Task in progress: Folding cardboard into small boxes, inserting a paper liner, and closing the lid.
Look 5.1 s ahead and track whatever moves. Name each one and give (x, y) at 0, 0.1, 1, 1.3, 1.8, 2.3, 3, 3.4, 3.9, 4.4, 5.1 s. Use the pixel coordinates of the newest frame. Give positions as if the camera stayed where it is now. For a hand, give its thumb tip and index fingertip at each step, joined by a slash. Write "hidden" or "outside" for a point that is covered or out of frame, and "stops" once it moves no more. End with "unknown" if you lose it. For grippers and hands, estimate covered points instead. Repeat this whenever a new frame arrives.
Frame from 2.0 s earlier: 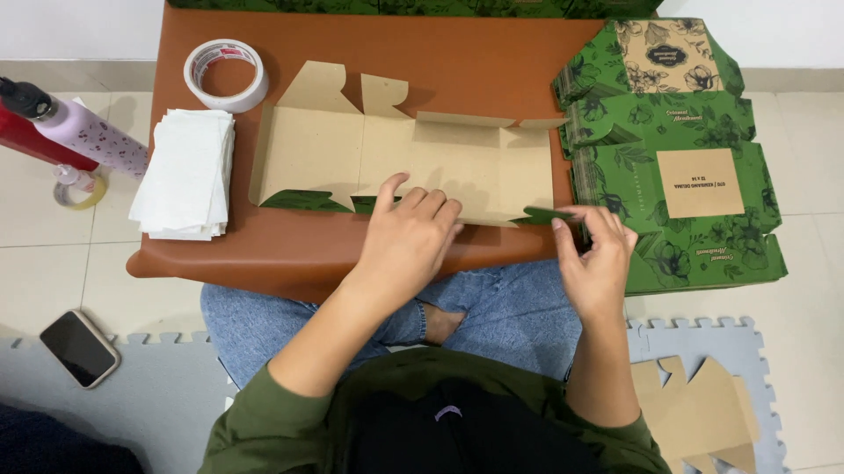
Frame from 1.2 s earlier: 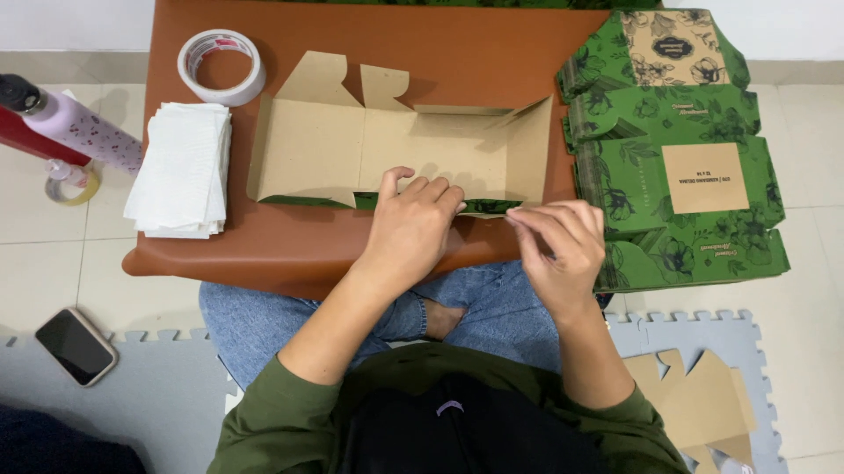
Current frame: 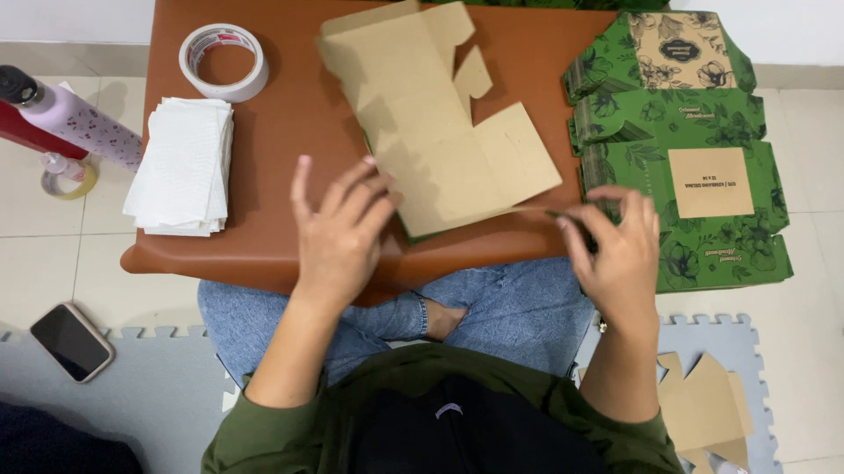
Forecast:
green floral cardboard box: (435, 132) (435, 138) (407, 164) (418, 160) (432, 156) (441, 156) (429, 145) (424, 145) (428, 125) (431, 124) (422, 130)
left hand: (392, 199)/(398, 201) (380, 215)/(402, 193) (382, 271)/(371, 271) (380, 256)/(384, 244) (389, 242)/(395, 226) (390, 242)/(396, 225) (389, 246)/(401, 230) (314, 231)/(318, 182) (425, 282)/(452, 255) (378, 179)/(384, 180) (409, 192)/(409, 186)
right hand: (566, 218)/(569, 216) (543, 250)/(548, 246) (421, 246)/(422, 238) (427, 236)/(414, 233) (536, 213)/(495, 195) (495, 199)/(487, 207) (427, 215)/(422, 223) (457, 196)/(457, 202) (459, 250)/(454, 212) (441, 215)/(428, 201) (437, 218)/(425, 205)

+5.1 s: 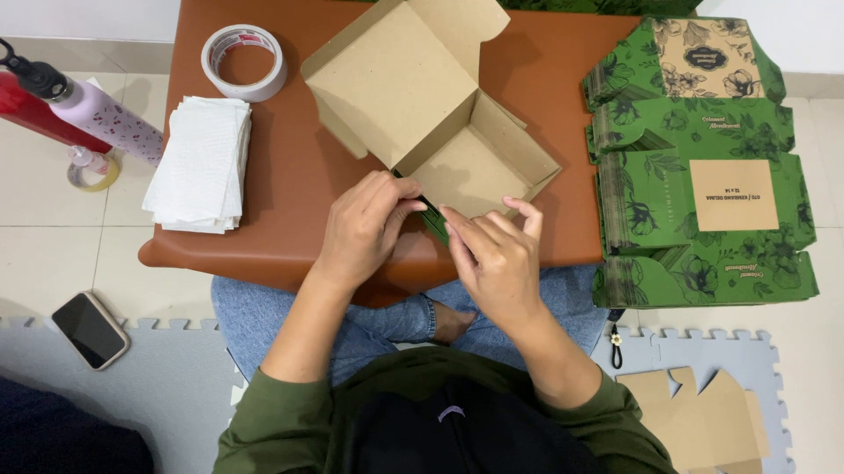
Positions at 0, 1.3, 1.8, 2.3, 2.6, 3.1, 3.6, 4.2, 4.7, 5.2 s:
green floral cardboard box: (438, 134) (458, 120) (466, 162) (462, 158) (464, 157) (462, 150) (466, 151) (463, 134) (458, 125) (470, 118)
left hand: (424, 196)/(423, 191) (366, 35)/outside (382, 153)/(383, 114) (390, 188)/(387, 133) (392, 182)/(413, 132) (409, 200)/(411, 171) (440, 224)/(448, 207) (446, 211)/(450, 193) (433, 204)/(445, 182) (423, 232)/(431, 217)
right hand: (451, 223)/(439, 210) (569, 30)/(567, 10) (549, 149)/(549, 120) (533, 189)/(527, 131) (541, 188)/(531, 138) (527, 201)/(531, 180) (515, 195)/(517, 176) (512, 187)/(523, 157) (511, 147)/(493, 143) outside

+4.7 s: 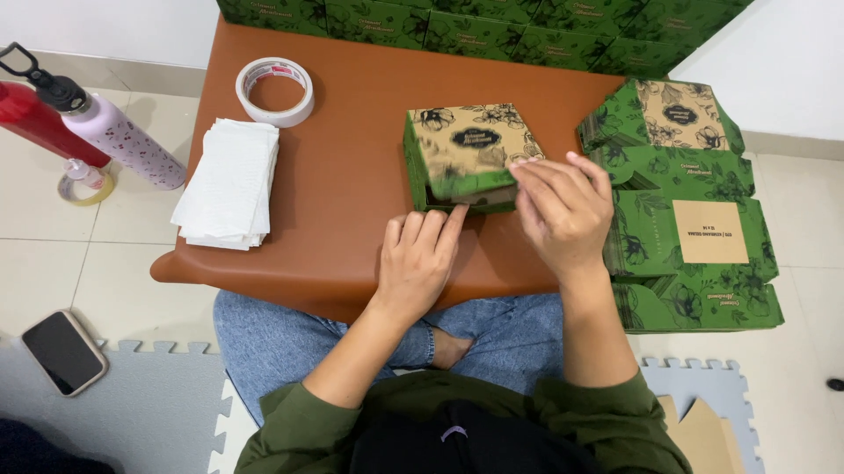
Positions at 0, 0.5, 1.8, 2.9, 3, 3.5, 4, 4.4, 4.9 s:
green floral cardboard box: (471, 155) (483, 149) (468, 159) (468, 159) (468, 159) (468, 159) (468, 159) (468, 159) (470, 211)
white paper liner: (226, 180) (226, 180) (228, 181) (218, 189) (248, 203) (468, 195) (463, 201) (472, 193) hidden
left hand: (452, 223)/(463, 203) (441, 248)/(451, 234) (290, 296)/(291, 272) (224, 220)/(161, 186) (240, 220)/(180, 178) (423, 201)/(435, 196) (420, 195)/(424, 201) (438, 114)/(432, 58) (401, 220)/(405, 166)
right hand: (524, 175)/(509, 170) (561, 51)/(573, 9) (260, 234)/(252, 224) (272, 206)/(265, 204) (309, 210)/(302, 205) (511, 205)/(495, 203) (491, 202)/(488, 203) (549, 121)/(578, 86) (543, 218)/(552, 179)

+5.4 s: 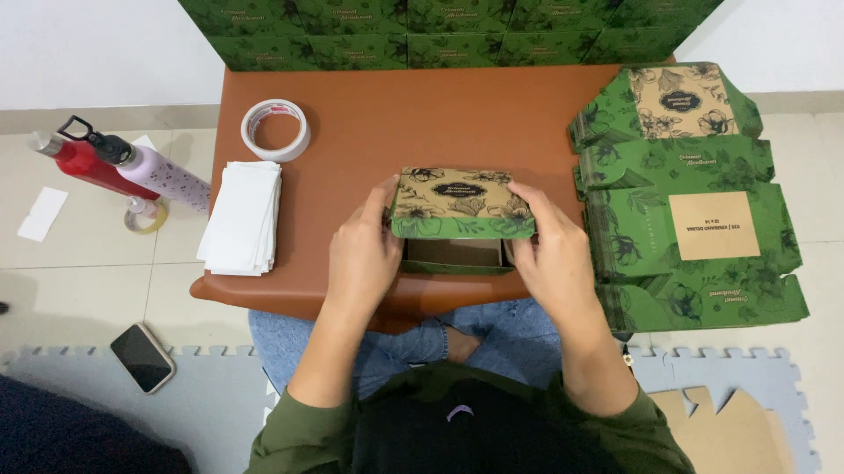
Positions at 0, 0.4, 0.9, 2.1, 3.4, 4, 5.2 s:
green floral cardboard box: (458, 217) (458, 214) (454, 210) (454, 206) outside outside outside
left hand: (390, 229)/(400, 180) (394, 237)/(390, 176) (386, 233)/(388, 185) (409, 250)/(407, 240) outside outside outside
right hand: (527, 230)/(507, 184) (520, 247)/(507, 190) (524, 239)/(498, 191) (509, 254)/(506, 251) (750, 4)/outside outside outside

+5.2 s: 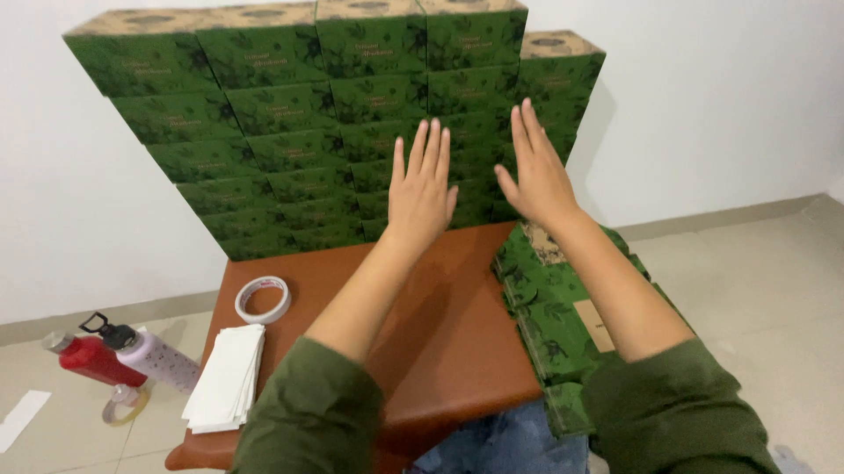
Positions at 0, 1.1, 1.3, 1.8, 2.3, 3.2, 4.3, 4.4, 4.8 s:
green floral cardboard box: (574, 309) (574, 309) (574, 309) (574, 309) (606, 309) (589, 281) (399, 352) (392, 349) (388, 336)
left hand: (455, 188)/(446, 132) (564, 407)/(538, 329) (569, 406)/(541, 326) (569, 406)/(542, 330) (570, 409)/(543, 331) (564, 390)/(527, 323) (384, 461)/(392, 438) (373, 458)/(381, 437) (361, 418)/(349, 399)
right hand: (500, 167)/(515, 109) (586, 428)/(599, 387) (593, 430)/(600, 387) (589, 423)/(593, 390) (585, 432)/(590, 389) (697, 345)/(677, 333) (499, 448)/(502, 428) (491, 454)/outside (405, 458)/(392, 435)

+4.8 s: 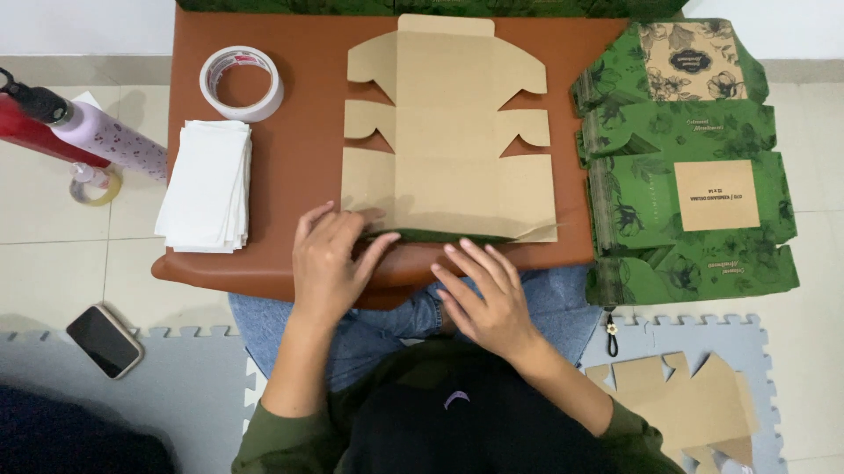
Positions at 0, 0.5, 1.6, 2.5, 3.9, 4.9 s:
green floral cardboard box: (446, 147) (424, 119) (427, 211) (429, 169) (416, 173) (419, 172)
left hand: (395, 240)/(380, 218) (386, 196)/(371, 159) (332, 319)/(372, 276) (356, 189)/(335, 175) (412, 192)/(382, 145) (419, 190)/(399, 147)
right hand: (442, 286)/(432, 265) (381, 261)/(397, 208) (547, 302)/(502, 264) (431, 265)/(452, 217) (438, 263)/(451, 217) (472, 246)/(481, 214)

